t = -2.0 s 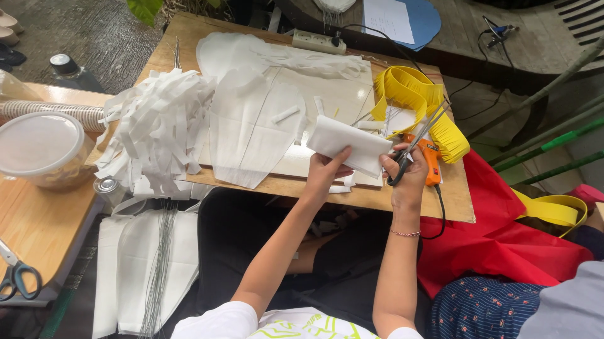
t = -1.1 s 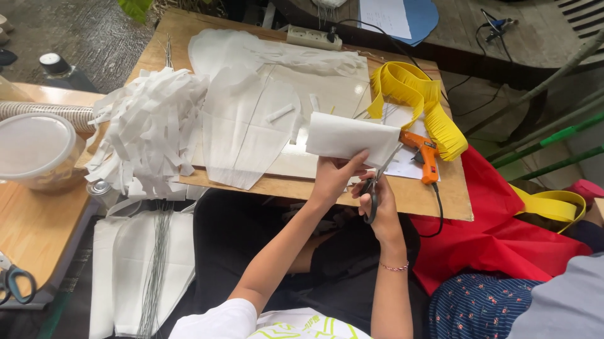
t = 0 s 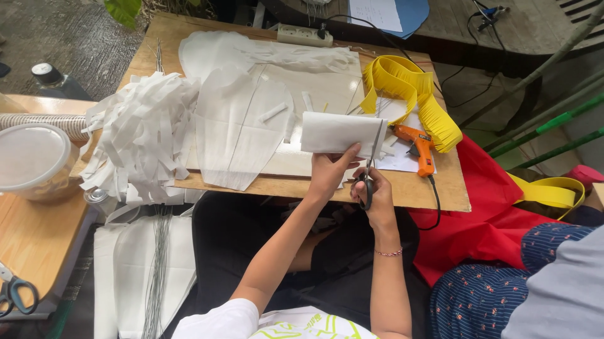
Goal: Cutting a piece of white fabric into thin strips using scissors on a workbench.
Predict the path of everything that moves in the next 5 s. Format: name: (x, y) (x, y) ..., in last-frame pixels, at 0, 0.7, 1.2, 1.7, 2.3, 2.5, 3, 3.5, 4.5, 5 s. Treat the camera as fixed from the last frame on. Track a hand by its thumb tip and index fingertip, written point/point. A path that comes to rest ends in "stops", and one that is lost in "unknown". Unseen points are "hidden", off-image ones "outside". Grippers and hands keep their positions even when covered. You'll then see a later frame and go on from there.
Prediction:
black-handled scissors: (370, 168) (370, 161) (370, 158) (372, 157) (374, 155) (376, 153) (397, 144) (402, 145) (401, 154) (368, 176)
left hand: (364, 142)/(356, 147) (363, 144)/(356, 151) (360, 144)/(350, 151) (362, 148)/(349, 151) (362, 152)/(350, 155) (361, 154)/(347, 155) (356, 146)/(333, 143) (371, 189)/(378, 158) (340, 159)/(338, 135) (354, 158)/(342, 124)
right hand: (357, 182)/(355, 174) (358, 171)/(354, 166) (358, 166)/(356, 169) (362, 165)/(361, 166) (368, 159)/(361, 164) (370, 155)/(360, 158) (368, 150)/(383, 143) (372, 150)/(387, 145) (377, 161)/(385, 149) (357, 196)/(354, 174)

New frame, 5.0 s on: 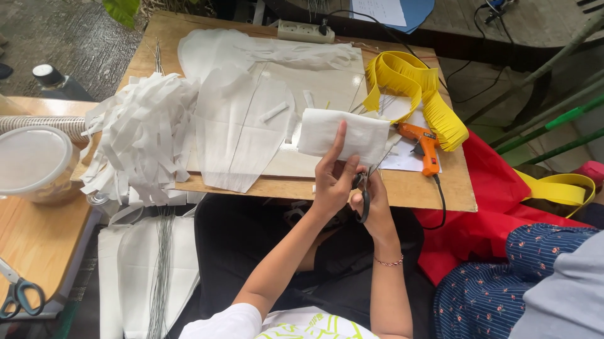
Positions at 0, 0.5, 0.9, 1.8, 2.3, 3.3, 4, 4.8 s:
black-handled scissors: (368, 177) (365, 179) (365, 178) (368, 169) (369, 163) (387, 149) (359, 181) (363, 174)
right hand: (357, 198)/(354, 174) (354, 201)/(348, 173) (351, 200)/(345, 166) (356, 188)/(351, 174) (358, 177)/(356, 169) (362, 153)/(380, 143) (342, 194)/(350, 177) (353, 192)/(357, 170)

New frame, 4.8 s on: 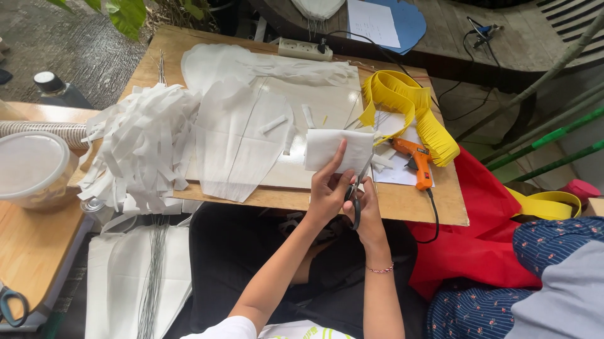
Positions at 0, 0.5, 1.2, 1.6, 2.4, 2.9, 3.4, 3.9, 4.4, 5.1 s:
black-handled scissors: (357, 187) (355, 186) (357, 181) (357, 175) (359, 171) (361, 167) (387, 165) (356, 189) (353, 188) (354, 176)
right hand: (346, 205)/(351, 184) (345, 206)/(350, 182) (347, 198)/(351, 181) (348, 191)/(350, 180) (349, 179)/(350, 173) (351, 174)/(353, 169) (358, 173)/(376, 162) (340, 204)/(346, 182) (341, 202)/(344, 188) (340, 185)/(342, 176)

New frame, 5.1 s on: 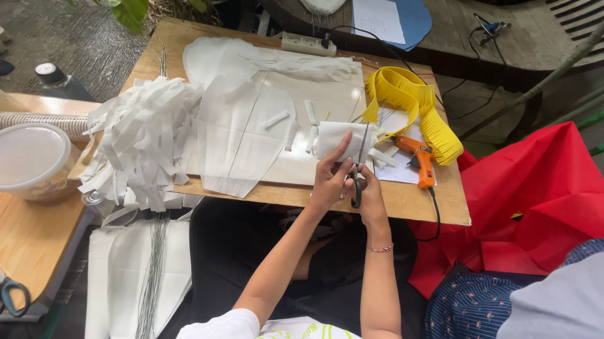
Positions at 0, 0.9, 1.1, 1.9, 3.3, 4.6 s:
right hand: (344, 180)/(345, 172) (345, 172)/(345, 169) (348, 172)/(347, 169) (351, 167)/(354, 167) (342, 189)/(349, 173) (349, 187)/(350, 174)

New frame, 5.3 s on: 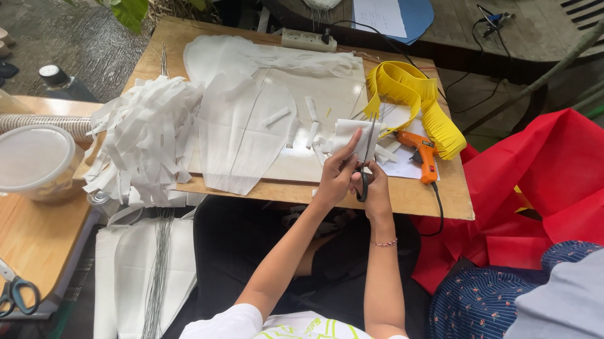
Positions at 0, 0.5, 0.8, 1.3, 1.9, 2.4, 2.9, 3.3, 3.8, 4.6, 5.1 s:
folded white fabric piece: (358, 140) (356, 145) (354, 143) (358, 145) (357, 140) (357, 139) (360, 139) (361, 141) (364, 147) (366, 149) (361, 143)
black-handled scissors: (364, 166) (367, 164) (370, 161) (397, 154) (361, 179) (362, 178) (366, 173) (369, 168) (371, 166) (399, 157) (361, 180)
right hand: (353, 174)/(355, 167) (356, 166)/(356, 161) (357, 165)/(357, 161) (368, 159)/(385, 149) (349, 192)/(354, 171) (349, 192)/(352, 172) (353, 183)/(355, 171) (358, 177)/(356, 170) (362, 173)/(360, 169) (370, 160)/(388, 153) (345, 193)/(352, 173)

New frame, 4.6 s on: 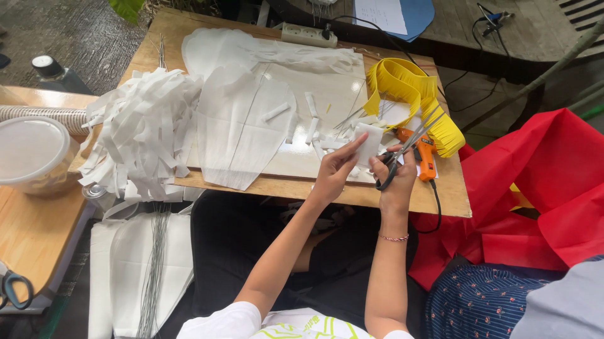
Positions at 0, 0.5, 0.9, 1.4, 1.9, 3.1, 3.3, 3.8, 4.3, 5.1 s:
folded white fabric piece: (367, 145) (362, 139) (361, 136) (366, 139) (366, 143) (362, 147) (356, 140) stops
black-handled scissors: (399, 153) (361, 176) (361, 174) (364, 171) (368, 164) (392, 154) (368, 173) (360, 179) stops
left hand: (358, 158)/(366, 135) (355, 155)/(358, 130) (353, 152)/(356, 127) (356, 155)/(361, 133) (358, 158)/(364, 134) (356, 156)/(360, 135) (351, 152)/(352, 129) (355, 152)/(354, 128) (357, 152)/(359, 128) (354, 145)/(356, 129)
right hand: (371, 156)/(389, 149) (345, 189)/(352, 169) (344, 186)/(352, 174) (349, 182)/(354, 170) (354, 170)/(359, 162) (366, 157)/(382, 148) (354, 183)/(360, 165) (339, 188)/(353, 172) (346, 189)/(353, 172) (342, 186)/(353, 174)

